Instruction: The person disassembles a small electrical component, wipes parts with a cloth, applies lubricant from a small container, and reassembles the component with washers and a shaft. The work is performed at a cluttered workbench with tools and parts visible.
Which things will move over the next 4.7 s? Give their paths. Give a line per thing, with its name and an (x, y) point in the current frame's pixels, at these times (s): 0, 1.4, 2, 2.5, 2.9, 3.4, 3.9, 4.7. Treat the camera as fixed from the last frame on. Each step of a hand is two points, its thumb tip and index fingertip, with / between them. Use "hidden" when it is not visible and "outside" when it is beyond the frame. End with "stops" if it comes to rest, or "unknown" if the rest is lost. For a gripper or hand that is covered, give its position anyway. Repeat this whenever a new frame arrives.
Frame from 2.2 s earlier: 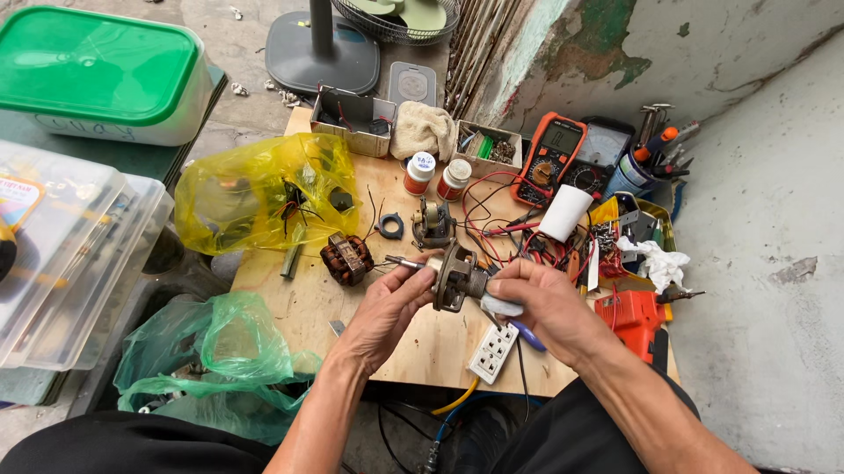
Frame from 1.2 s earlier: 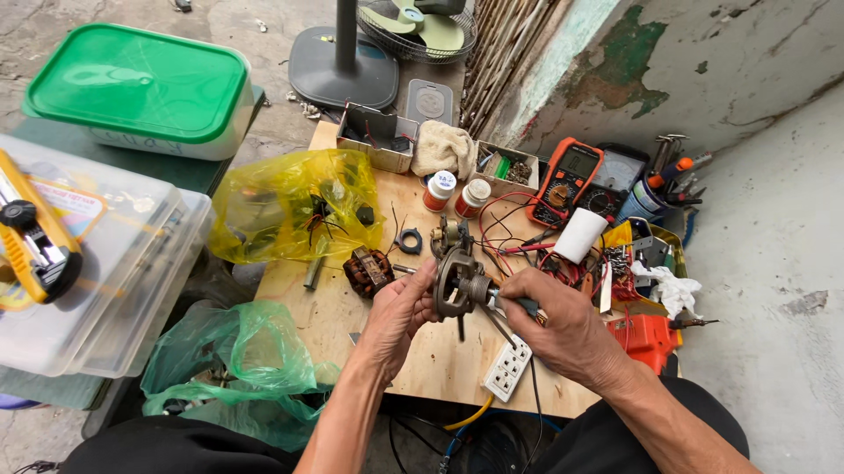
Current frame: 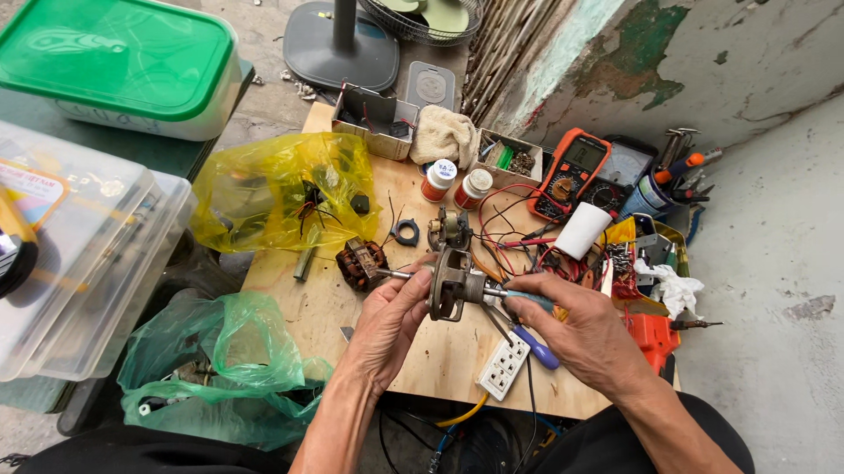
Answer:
metal rotor with shaft: (438, 280) (455, 294) (447, 292) (449, 300) (451, 301) (450, 302) (450, 296) (446, 290)
metal motor end housing: (452, 283) (478, 308) (471, 303) (466, 307) (465, 306) (462, 307) (473, 304) (470, 299)
small blue-grey sandpaper piece: (527, 303) (528, 328) (515, 328) (530, 332) stops
left hand: (426, 274)/(438, 261) (460, 302)/(461, 268) (448, 294)/(456, 266) (447, 284)/(450, 299) (441, 273)/(431, 309) (444, 273)/(441, 314) (446, 292)/(460, 277) (443, 288)/(459, 269)
right hand: (512, 307)/(508, 285) (508, 314)/(518, 309) (503, 315)/(508, 315) (502, 328)/(501, 326) (501, 328)/(501, 328) (498, 328)/(498, 330) (514, 318)/(523, 317) (515, 322)/(516, 319)

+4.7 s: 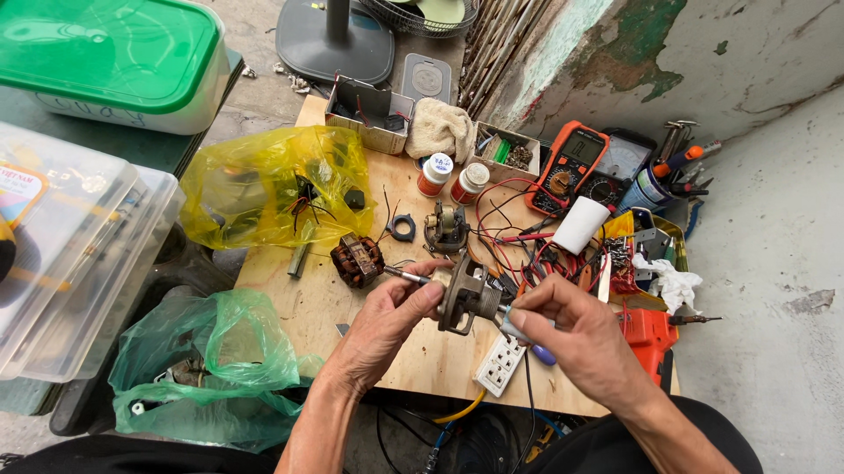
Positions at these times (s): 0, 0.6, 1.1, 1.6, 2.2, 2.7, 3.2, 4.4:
metal rotor with shaft: (443, 286) (443, 285) (447, 292) (454, 302) (451, 297) (452, 301) (445, 306) (447, 311)
metal motor end housing: (467, 295) (467, 295) (467, 299) (478, 313) (474, 307) (477, 312) (463, 312) (465, 314)
small blue-grey sandpaper piece: (524, 327) (536, 329) (546, 331) (535, 337) (532, 333) (532, 336) (529, 339) (509, 333)
left hand: (439, 284)/(456, 265) (438, 292)/(451, 263) (441, 285)/(448, 276) (454, 303)/(450, 330) (448, 291)/(449, 290) (452, 318)/(462, 283) (443, 292)/(449, 304) (442, 299)/(449, 305)
right hand: (513, 318)/(515, 315) (528, 317)/(536, 315) (530, 326)/(527, 325) (515, 330)/(517, 331) (516, 331)/(517, 326) (518, 320)/(526, 318) (507, 337)/(506, 328) (509, 335)/(510, 337)

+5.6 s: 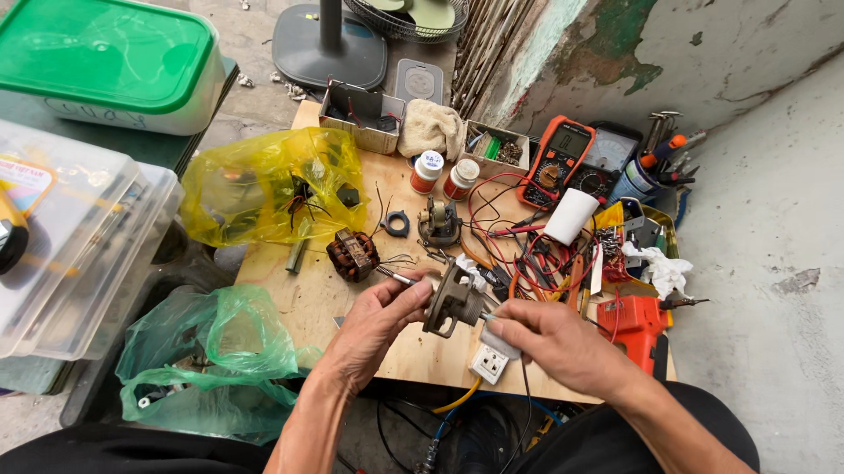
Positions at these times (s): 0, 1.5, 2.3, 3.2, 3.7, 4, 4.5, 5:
metal rotor with shaft: (434, 291) (453, 287) (449, 305) (482, 313) (519, 313) (518, 308) (495, 308) (452, 319)
metal motor end housing: (454, 300) (446, 271) (438, 301) (398, 288) (400, 297) (409, 287) (415, 281) (396, 316)
small blue-grey sandpaper piece: (500, 338) (463, 241) stops
left hand: (429, 285)/(439, 273) (467, 325)/(445, 289) (430, 286)/(437, 284) (391, 270)/(398, 271) (382, 282)/(401, 290) (394, 280)/(418, 285) (439, 287)/(431, 271) (405, 280)/(417, 275)
right hand: (492, 327)/(493, 343) (459, 288)/(447, 279) (447, 330)/(472, 273) (473, 336)/(488, 294) (534, 301)/(523, 293) (534, 298)/(524, 304) (518, 294)/(482, 308) (460, 316)/(456, 299)

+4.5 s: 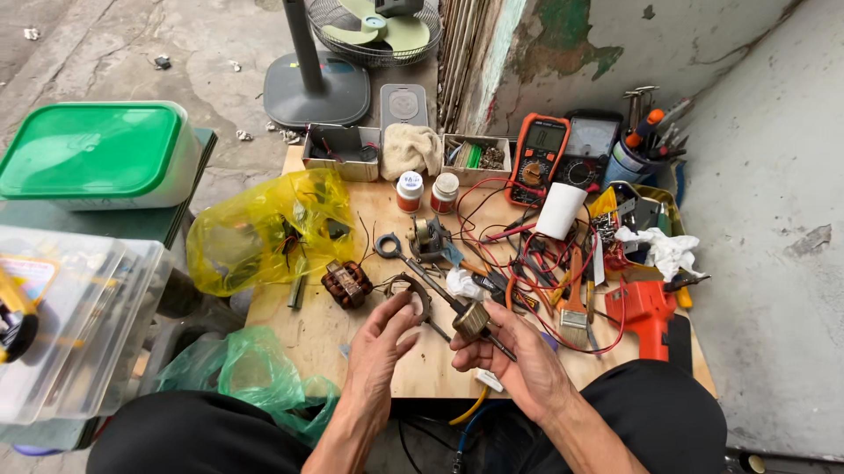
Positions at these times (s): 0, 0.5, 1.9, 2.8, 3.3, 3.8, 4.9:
metal rotor with shaft: (471, 320) (423, 338) (397, 310) (373, 308) (380, 307) (380, 301) (389, 301)
metal motor end housing: (409, 300) (396, 336) stops
left hand: (410, 308)/(409, 292) (372, 307)/(389, 300) (346, 293)/(367, 287) (325, 300)/(334, 308) (328, 299)/(338, 300) (358, 294)/(358, 290) (367, 310)/(360, 279)
right hand: (490, 304)/(460, 321) (427, 335)/(426, 318) (408, 291)/(397, 299) (400, 316)/(397, 302) (403, 311)/(402, 310) (407, 302)/(399, 312) (413, 300)/(408, 306)

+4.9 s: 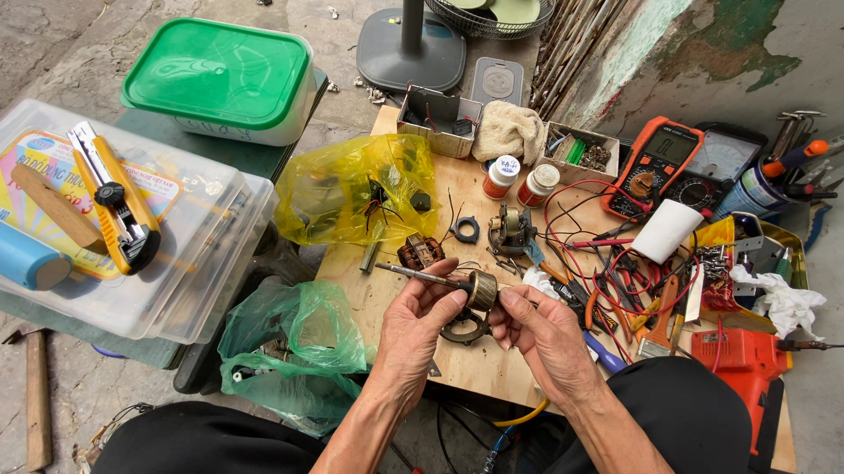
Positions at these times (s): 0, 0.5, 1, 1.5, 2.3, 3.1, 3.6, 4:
metal rotor with shaft: (481, 291) (482, 288) (473, 291) (475, 291) (476, 293) (468, 303) (490, 302) (500, 302)
small crumpled white cloth: (539, 280) (539, 280) (539, 280) (539, 280) (539, 280) (539, 280) (536, 282) (546, 264)
left hand: (462, 296)/(455, 261) (431, 273)/(425, 250) (399, 271)/(409, 261) (398, 268)/(431, 261) (458, 291)/(464, 273) (466, 298)/(463, 286) (485, 285)/(484, 289) (494, 282)/(503, 272)
right hand: (506, 295)/(497, 300) (508, 294)/(498, 299) (500, 296)/(491, 302) (503, 294)/(493, 299) (501, 295)/(483, 301) (480, 321)/(480, 318) (538, 297)/(538, 275) (554, 281)/(553, 285)

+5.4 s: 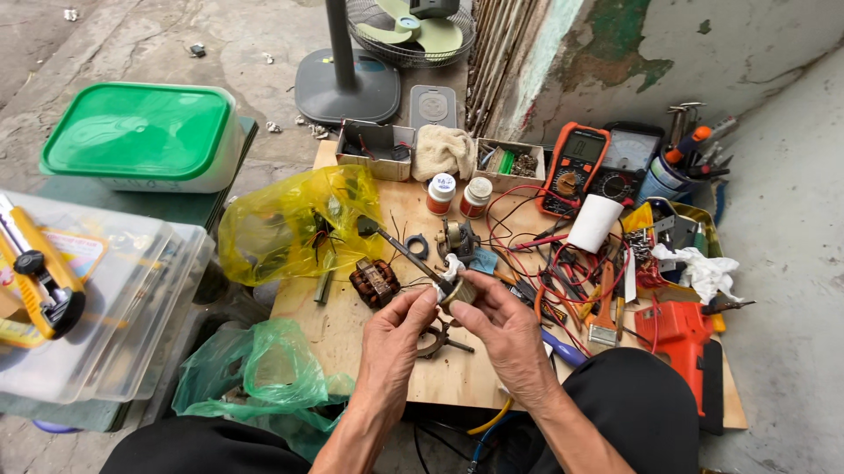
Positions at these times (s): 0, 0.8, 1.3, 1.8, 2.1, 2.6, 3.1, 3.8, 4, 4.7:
metal rotor with shaft: (456, 292) (451, 311) (443, 302) (430, 317) (440, 311) (435, 315) (441, 312) (442, 316) (442, 316) (432, 316)
small crumpled white cloth: (447, 275) (434, 287) (403, 286) (412, 277) (423, 284) (419, 289) (415, 298) (422, 292) (404, 280) (419, 286)
left hand: (433, 294)/(442, 294) (442, 298)/(437, 312) (393, 285)/(408, 291) (402, 279)/(416, 279) (421, 289)/(429, 299) (420, 293)/(425, 297) (400, 288)/(421, 281) (396, 292)/(396, 268) (387, 288)/(383, 266) (416, 287)/(428, 290)
right hand: (454, 310)/(458, 273) (454, 322)/(448, 288) (443, 310)/(444, 284) (440, 315)/(428, 300) (454, 305)/(433, 313) (429, 332)/(439, 295) (431, 328)/(444, 289) (448, 312)/(437, 301) (450, 313)/(441, 306) (425, 335)/(432, 296)

